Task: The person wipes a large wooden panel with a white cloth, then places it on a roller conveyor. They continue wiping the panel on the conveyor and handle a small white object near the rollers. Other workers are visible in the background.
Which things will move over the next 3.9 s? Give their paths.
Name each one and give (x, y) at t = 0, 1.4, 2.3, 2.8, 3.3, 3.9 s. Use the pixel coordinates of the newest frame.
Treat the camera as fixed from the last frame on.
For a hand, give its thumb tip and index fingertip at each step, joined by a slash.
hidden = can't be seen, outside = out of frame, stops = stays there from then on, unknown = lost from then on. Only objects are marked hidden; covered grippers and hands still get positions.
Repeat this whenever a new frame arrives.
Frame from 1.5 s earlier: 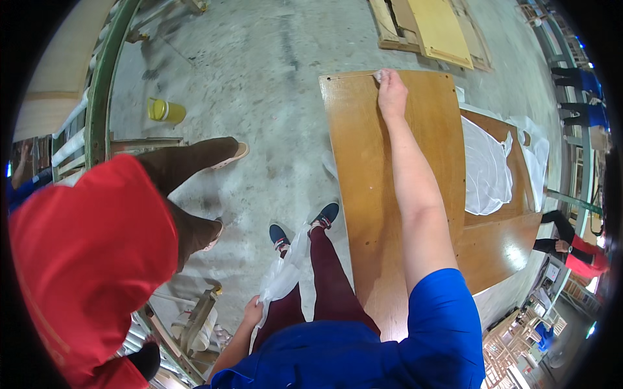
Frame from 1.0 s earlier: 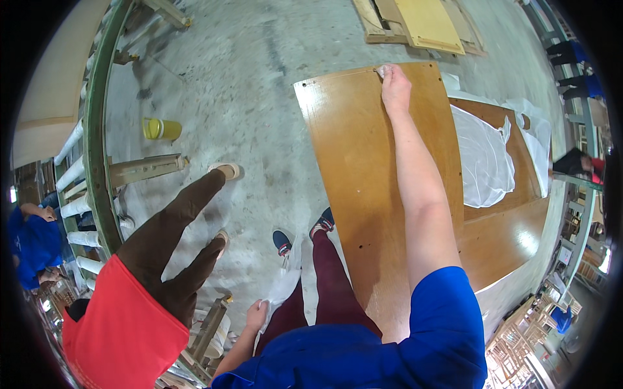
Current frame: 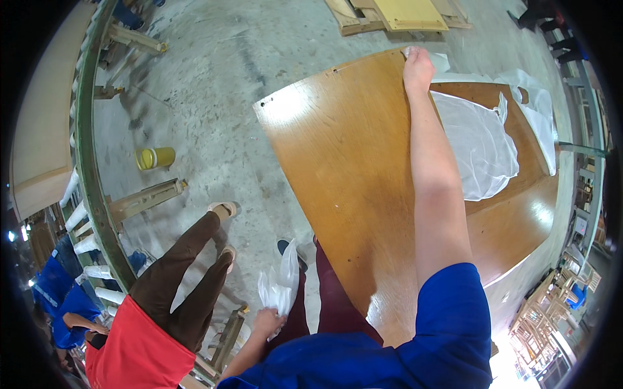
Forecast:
small stained wiping cloth: (408, 53) (412, 170) (417, 54) (424, 68) (425, 75) (447, 147)
crumpled white foam wrap: (278, 285) (303, 250) (261, 268) (268, 262) (261, 260) (269, 260)
left hand: (283, 319)/(277, 314) (308, 233)/(322, 214) (245, 259)/(246, 246) (254, 252)/(256, 238) (246, 250)/(248, 235) (256, 249)/(259, 234)
right hand: (413, 47)/(412, 49) (424, 166)/(414, 159) (419, 49)/(421, 48) (428, 64)/(429, 64) (430, 71)/(429, 73) (453, 147)/(452, 145)

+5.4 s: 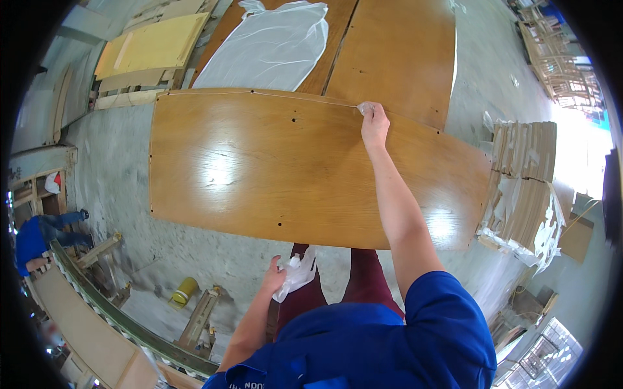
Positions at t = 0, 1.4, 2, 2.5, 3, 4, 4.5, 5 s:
small stained wiping cloth: (364, 108) (440, 135) (461, 146) (485, 157) (485, 156) (486, 176) (481, 205) (479, 208)
crumpled white foam wrap: (296, 273) (327, 270) (335, 271) (363, 270) (368, 269) (367, 270) (358, 269) (357, 267)
left hand: (285, 270)/(278, 254) (320, 263)/(314, 244) (333, 264)/(327, 245) (360, 264)/(355, 247) (361, 263)/(356, 246) (363, 263)/(358, 247) (357, 261)/(350, 246) (355, 259)/(347, 241)
right hand: (367, 106)/(366, 104) (444, 132)/(442, 132) (464, 144)/(461, 143) (490, 156)/(487, 155) (488, 154)/(485, 155) (491, 175)/(488, 175) (484, 204)/(482, 203) (483, 207)/(481, 206)

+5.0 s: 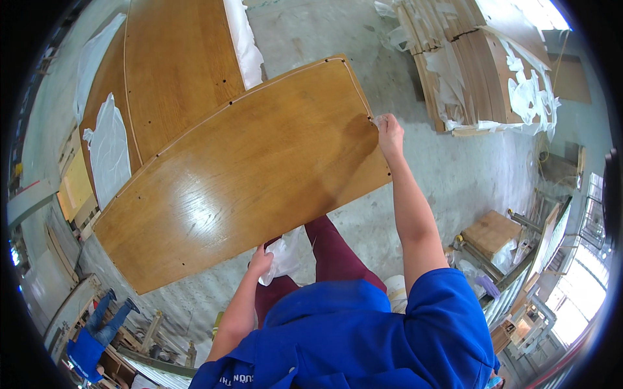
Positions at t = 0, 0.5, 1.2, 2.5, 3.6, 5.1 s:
small stained wiping cloth: (380, 122) (392, 161) (395, 173) (211, 300) (380, 363) (495, 315)
crumpled white foam wrap: (282, 257) (280, 254) (280, 257) (370, 302) (435, 333) (501, 226)
left hand: (271, 252)/(263, 237) (270, 249)/(263, 238) (273, 254)/(266, 237) (384, 315)/(383, 314) (449, 332)/(438, 331) (489, 244)/(488, 243)
right hand: (383, 117)/(383, 117) (394, 155)/(393, 157) (397, 168)/(397, 170) (213, 302)/(205, 302) (385, 365)/(373, 366) (496, 317)/(496, 316)

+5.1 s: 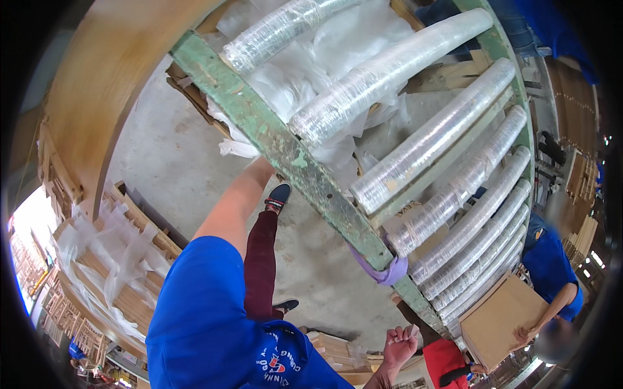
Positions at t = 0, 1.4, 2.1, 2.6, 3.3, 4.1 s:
small stained wiping cloth: (410, 333) (365, 353) (331, 367) (294, 351) (255, 350) (295, 371)
wooden panel with cross battens: (102, 83) (102, 83) (102, 83) (101, 24) (92, 81) (254, 232)
left hand: (289, 158)/(288, 149) (311, 282)/(308, 269) (223, 295)/(216, 279) (75, 185)/(65, 163) (110, 227)/(93, 206) (285, 320)/(279, 302)
right hand: (413, 335)/(409, 338) (369, 357)/(372, 355) (327, 368)/(331, 365) (288, 352)/(289, 348) (251, 352)/(252, 348) (294, 372)/(295, 369)

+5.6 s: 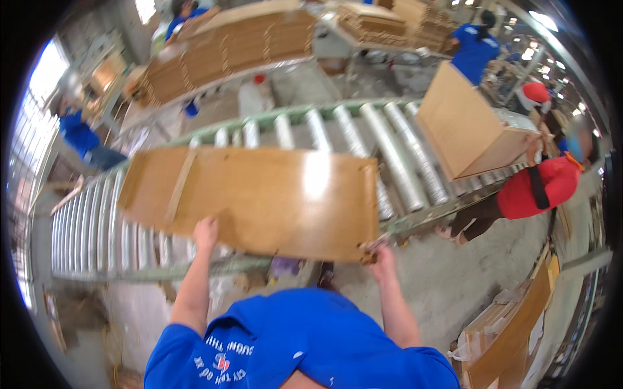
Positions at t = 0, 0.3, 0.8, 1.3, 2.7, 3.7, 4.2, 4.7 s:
small stained wiping cloth: (377, 243) (380, 251) (361, 253) (368, 253) (318, 195) (281, 224) (299, 228) (325, 219)
wooden panel with cross battens: (251, 200) (259, 198) (252, 199) (257, 196) (277, 179) stops
left hand: (218, 220)/(217, 221) (194, 220)/(191, 222) (177, 217)/(164, 209) (176, 217)/(169, 216) (293, 209)/(294, 207) (270, 235)/(265, 238) (288, 244)/(298, 250) (329, 240)/(326, 242)
right hand: (380, 248)/(374, 244) (381, 254)/(380, 250) (363, 258)/(363, 253) (371, 253)/(370, 250) (326, 193)/(320, 193) (285, 228)/(282, 222) (304, 221)/(296, 219) (332, 219)/(326, 221)

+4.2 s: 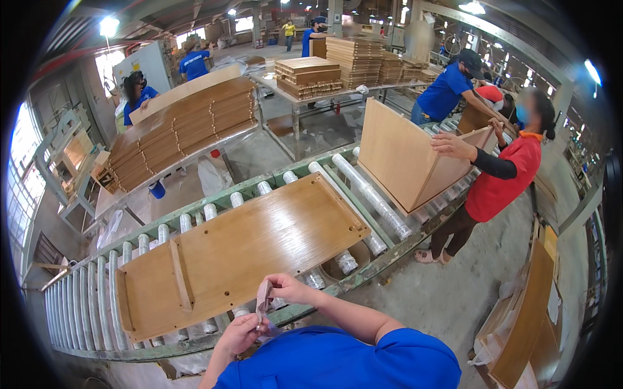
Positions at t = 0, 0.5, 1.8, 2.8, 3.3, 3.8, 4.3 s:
small stained wiping cloth: (263, 300) (287, 286) (282, 286) (274, 281) (272, 284) (267, 272) (278, 269)
left hand: (255, 316)/(267, 319) (294, 305)/(293, 307) (290, 305)/(295, 309) (281, 289)/(282, 288) (277, 288)/(274, 285) (267, 276)/(270, 266) (280, 279)/(275, 267)
right hand: (266, 292)/(259, 291) (293, 285)/(289, 288) (286, 286)/(280, 284) (284, 280)/(280, 284) (284, 275)/(280, 278) (276, 277)/(273, 274) (279, 278)/(272, 274)

